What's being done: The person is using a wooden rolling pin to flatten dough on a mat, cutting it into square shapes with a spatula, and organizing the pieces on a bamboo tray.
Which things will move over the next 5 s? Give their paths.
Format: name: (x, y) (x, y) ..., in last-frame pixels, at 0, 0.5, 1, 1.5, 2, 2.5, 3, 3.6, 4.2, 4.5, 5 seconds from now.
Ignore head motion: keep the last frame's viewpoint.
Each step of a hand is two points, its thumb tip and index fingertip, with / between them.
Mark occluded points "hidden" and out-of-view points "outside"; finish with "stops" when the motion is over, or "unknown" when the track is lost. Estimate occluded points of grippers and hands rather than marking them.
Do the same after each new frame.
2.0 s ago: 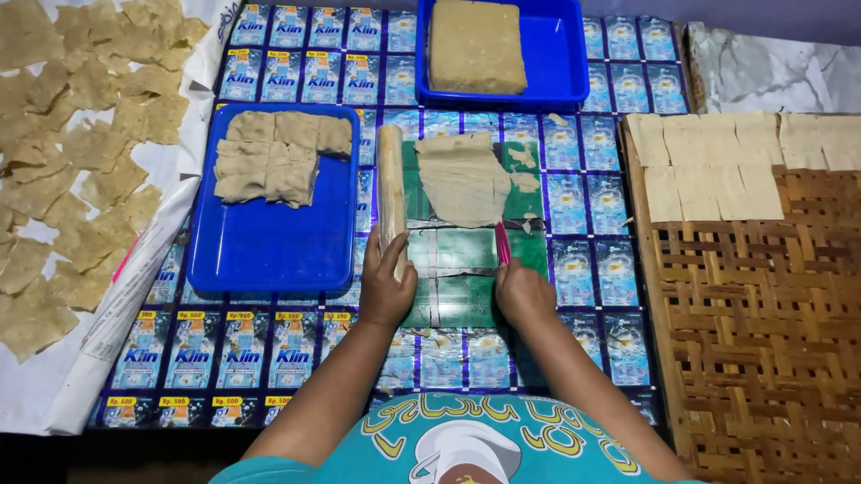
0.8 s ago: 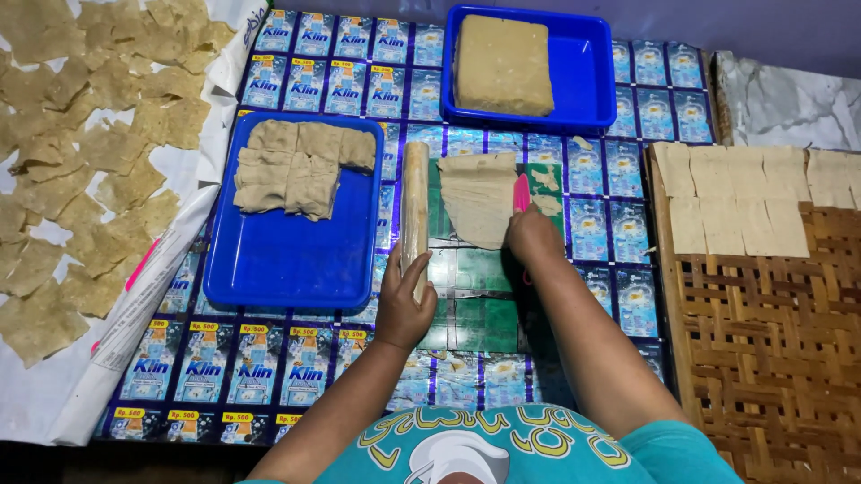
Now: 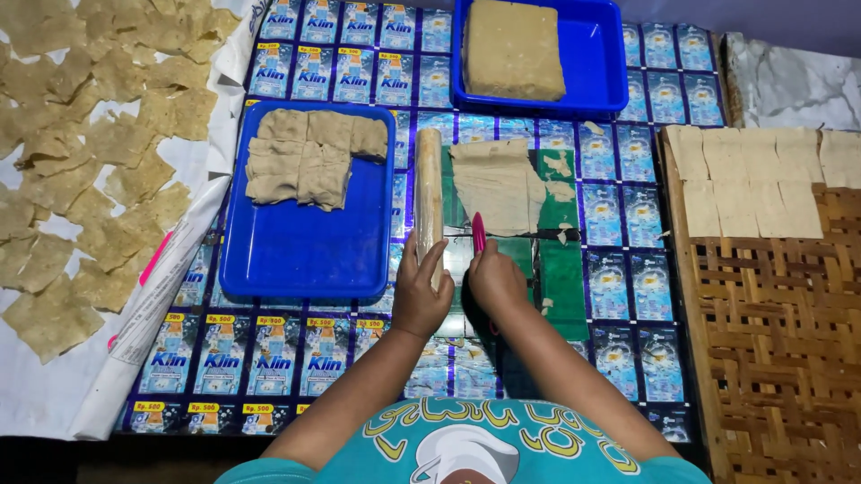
pink plastic spatula: (479, 239) (476, 203) (508, 181) (563, 183) (549, 177) (507, 172) (553, 202) (539, 209) (543, 202) (567, 254) (567, 190)
right hand: (480, 256)/(486, 257) (475, 216)/(481, 222) (512, 197)/(517, 192) (569, 188)/(570, 188) (550, 183)/(554, 183) (508, 176)/(513, 175) (562, 207)/(560, 206) (542, 211)/(545, 216) (553, 217)/(542, 198) (575, 268)/(558, 255) (576, 196)/(569, 191)

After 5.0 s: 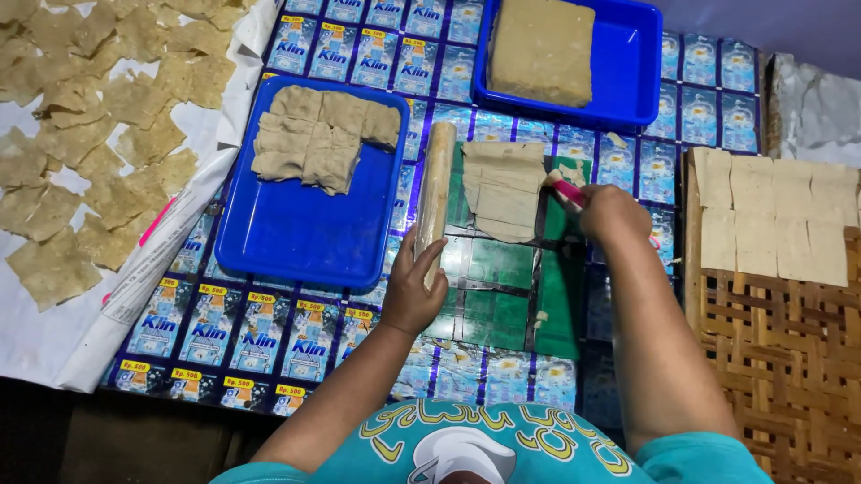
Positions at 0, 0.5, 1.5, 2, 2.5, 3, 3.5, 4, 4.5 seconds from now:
pink plastic spatula: (579, 200) (572, 245) (519, 274) (556, 234) (552, 221) (553, 239) stops
cut dough square: (507, 204) (507, 204) (507, 204) (507, 204) (511, 202) (482, 186) (576, 262) (840, 328) outside
left hand: (439, 271)/(447, 239) (442, 271)/(449, 240) (436, 270)/(448, 242) (515, 249)/(503, 207) (513, 207)/(508, 202) (478, 171)/(473, 167) (567, 236)/(566, 242) (653, 337)/(650, 291) (649, 334)/(652, 297)
right hand: (587, 208)/(580, 201) (572, 249)/(570, 256) (551, 286)/(515, 271) (573, 237)/(569, 242) (577, 231)/(567, 236) (541, 224)/(531, 210) (597, 268)/(597, 259) outside outside

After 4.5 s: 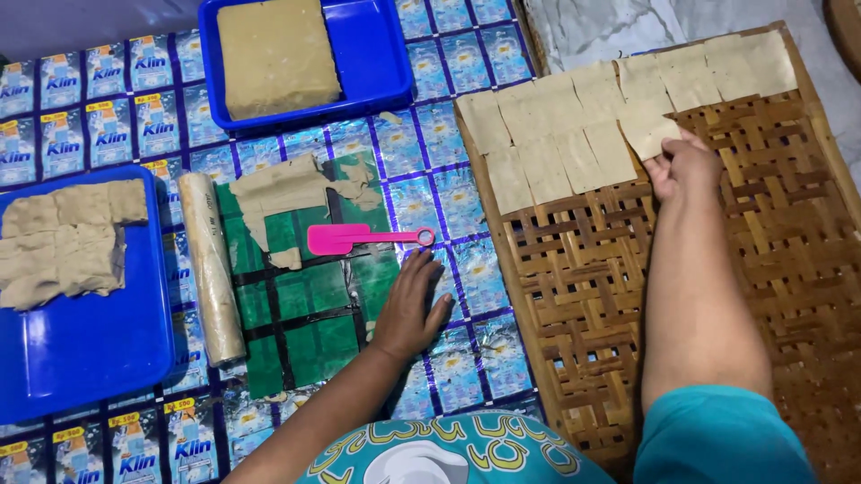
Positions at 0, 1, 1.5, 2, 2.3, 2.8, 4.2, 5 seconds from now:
wooden rolling pin: (210, 268) (210, 268) (210, 268) (210, 268) (223, 252) (249, 255) (296, 201) (311, 208)
pink plastic spatula: (361, 238) (361, 238) (361, 238) (379, 236) (372, 224) (421, 224) hidden hidden
left hand: (448, 298)/(437, 262) (447, 295)/(437, 262) (420, 277)/(426, 254) (257, 295)/(233, 274) (266, 307)/(228, 277) (263, 323)/(220, 283) (261, 230)/(257, 190) (239, 193)/(242, 204)
right hand: (672, 144)/(675, 132) (671, 157)/(671, 147) (541, 203)/(534, 187) (409, 255)/(413, 244) (396, 259)/(395, 246) (429, 225)/(433, 213) (320, 160)/(346, 165) (335, 164)/(354, 175)

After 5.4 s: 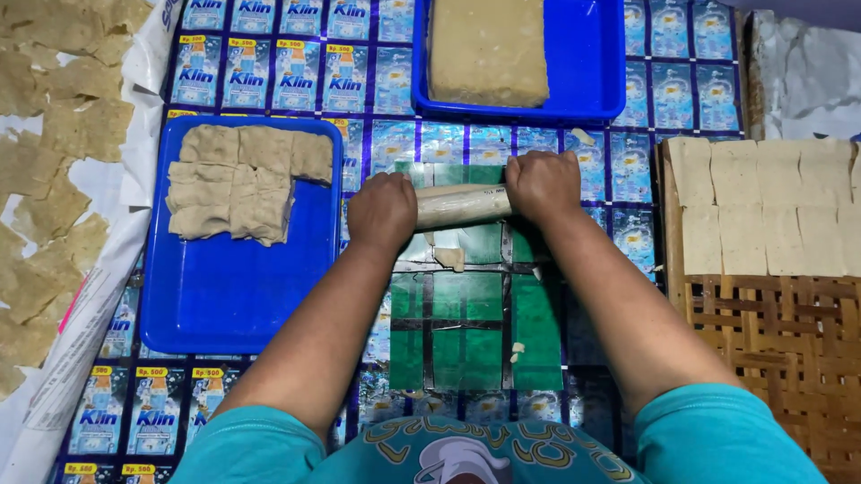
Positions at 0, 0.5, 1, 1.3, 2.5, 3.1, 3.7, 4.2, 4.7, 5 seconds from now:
wooden rolling pin: (461, 206) (461, 206) (462, 211) (460, 218) (458, 192) (452, 202) (448, 216) (447, 222) (447, 234) (450, 247)
left hand: (405, 179)/(401, 194) (407, 169)/(402, 189) (408, 178)/(401, 188) (407, 191)/(401, 193) (404, 144)/(398, 164) (402, 181)/(399, 150) (398, 169)/(377, 129) (397, 187)/(394, 147) (399, 211)/(395, 171) (408, 225)/(399, 194)
right hand: (509, 160)/(519, 178) (514, 168)/(518, 188) (514, 176)/(520, 194) (513, 189)/(519, 197) (514, 147)/(520, 162) (495, 177)/(504, 151) (476, 156)/(502, 126) (473, 178)/(487, 145) (476, 198)/(487, 166) (482, 220)/(500, 187)

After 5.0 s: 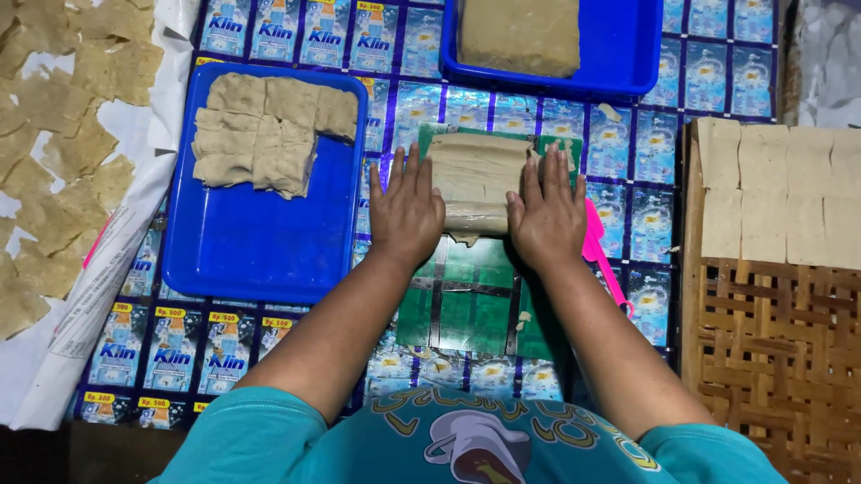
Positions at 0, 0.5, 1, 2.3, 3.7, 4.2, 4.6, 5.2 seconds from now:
wooden rolling pin: (475, 218) (472, 215) (469, 181) (473, 222) (478, 232) (488, 199) (418, 180) (424, 190)
pink plastic spatula: (600, 253) (600, 253) (600, 253) (600, 253) (600, 253) (607, 230) (602, 233) (548, 247)
left hand: (434, 193)/(427, 161) (433, 188)/(427, 156) (424, 110)/(411, 75) (444, 239)/(435, 199) (432, 251)/(436, 213) (449, 267)/(425, 230) (429, 261)/(425, 225) (436, 278)/(438, 246)
right hand: (509, 193)/(530, 161) (507, 191)/(520, 155) (515, 113)/(530, 75) (511, 209)/(540, 173) (504, 248)/(539, 211) (614, 252)/(636, 247) (599, 259)/(619, 257) (547, 278)/(557, 275)

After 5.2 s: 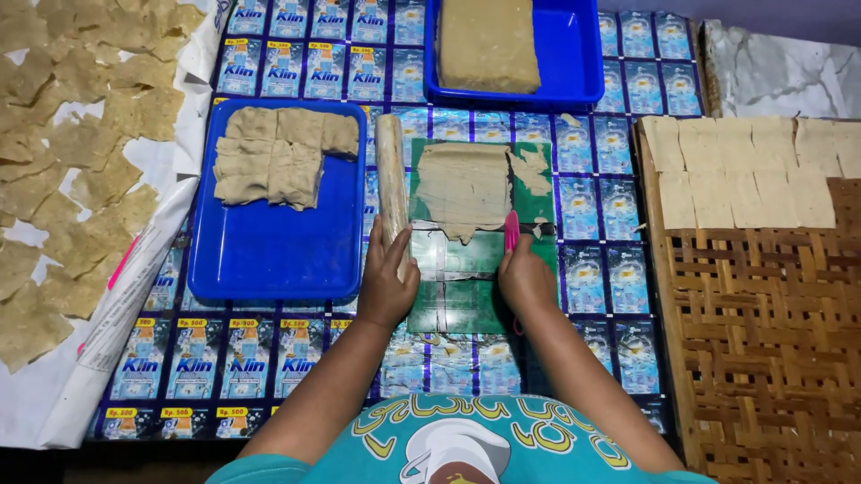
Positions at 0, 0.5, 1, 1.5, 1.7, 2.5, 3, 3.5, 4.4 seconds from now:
pink plastic spatula: (513, 242) (511, 210) (505, 188) (452, 237) (450, 229) (470, 174) (541, 212) (530, 215) (527, 247)
right hand: (510, 254)/(519, 253) (508, 219)/(518, 217) (500, 197)/(511, 195) (451, 253)/(460, 252) (449, 246)/(459, 244) (468, 183)/(477, 181) (551, 221)/(547, 213) (537, 223)/(533, 215) (524, 249)/(525, 260)

